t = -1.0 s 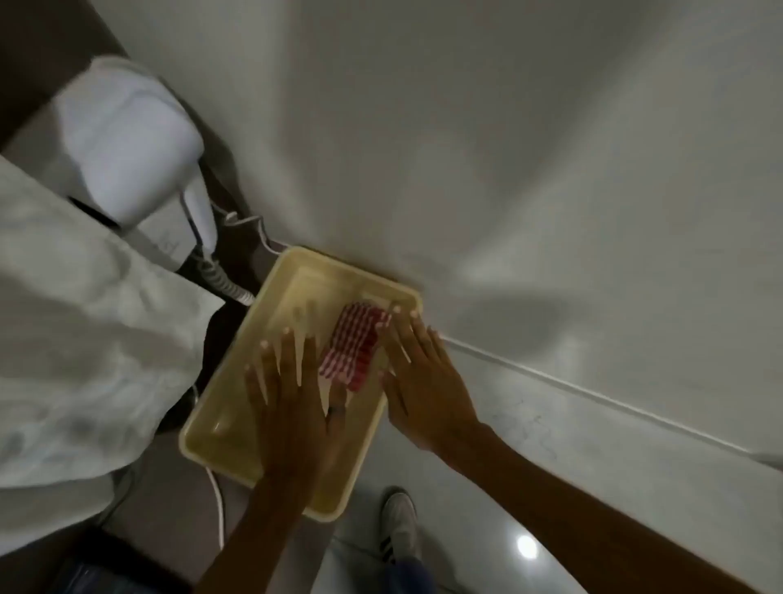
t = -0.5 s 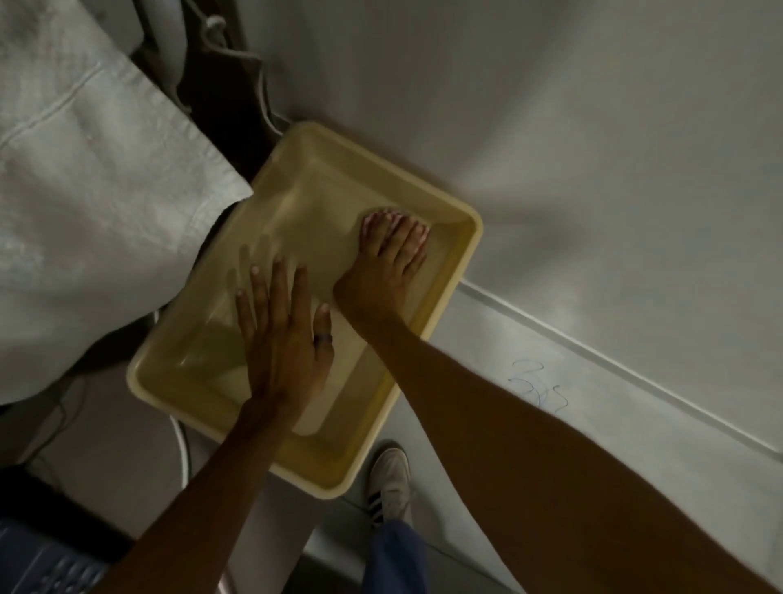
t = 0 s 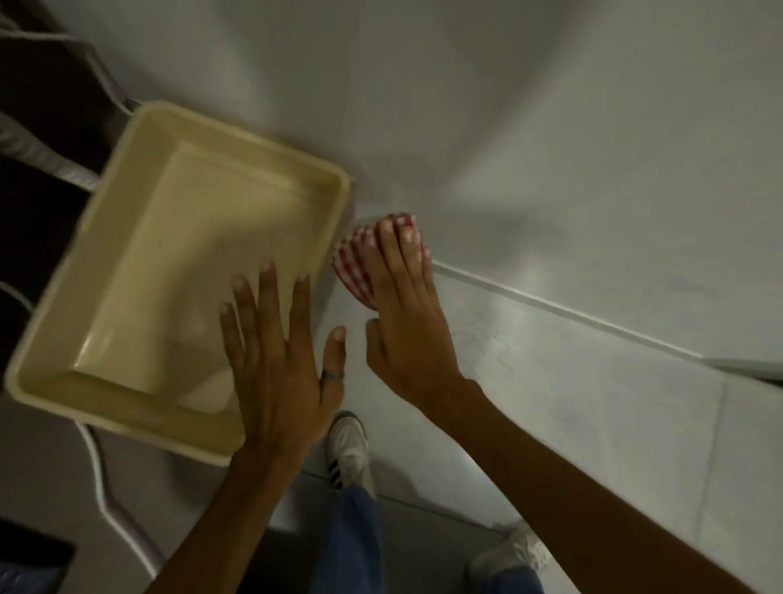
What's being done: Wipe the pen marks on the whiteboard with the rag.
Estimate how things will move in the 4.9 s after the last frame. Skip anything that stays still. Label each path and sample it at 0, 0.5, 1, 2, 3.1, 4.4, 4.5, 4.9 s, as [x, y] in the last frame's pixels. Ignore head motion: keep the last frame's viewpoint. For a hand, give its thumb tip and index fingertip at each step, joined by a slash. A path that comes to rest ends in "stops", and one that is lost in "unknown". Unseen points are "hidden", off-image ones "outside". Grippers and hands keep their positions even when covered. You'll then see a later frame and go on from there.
red and white checkered rag: [373, 257] [524, 418] [500, 366] [462, 319] [463, 359] [448, 346] [468, 351] [514, 379]
left hand: [338, 324]/[289, 270] [466, 420]/[458, 384] [431, 369]/[420, 345] stops
right hand: [384, 316]/[380, 238] [520, 447]/[527, 405] [485, 380]/[497, 357] [451, 329]/[461, 307] [451, 372]/[460, 349] [441, 361]/[444, 337] [451, 360]/[463, 338] [506, 390]/[510, 367]

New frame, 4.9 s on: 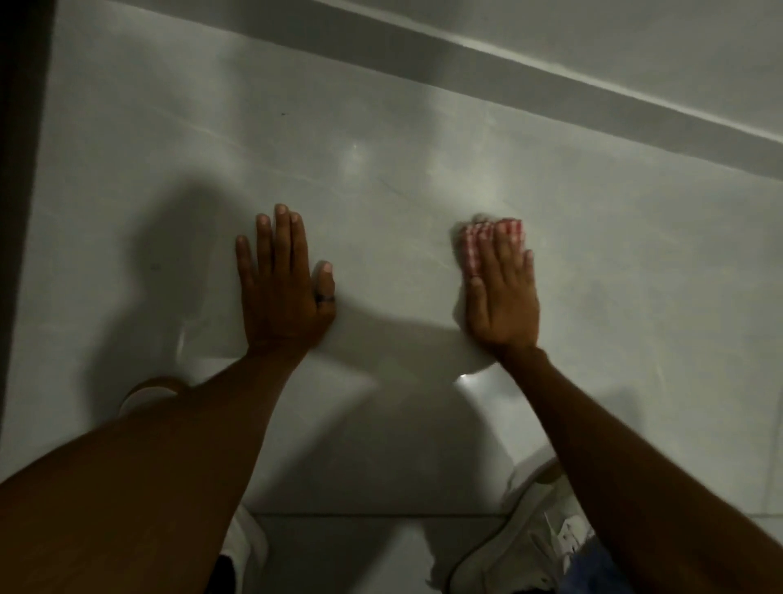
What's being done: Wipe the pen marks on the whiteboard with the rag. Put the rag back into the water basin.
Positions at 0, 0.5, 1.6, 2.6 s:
red and white checkered rag: [492, 249] [454, 134] [444, 317] hidden
left hand: [319, 261]/[284, 212] [319, 261]/[283, 214] [307, 243]/[284, 264] unknown
right hand: [478, 274]/[481, 228] [421, 152]/[448, 110] [449, 288]/[432, 272] unknown

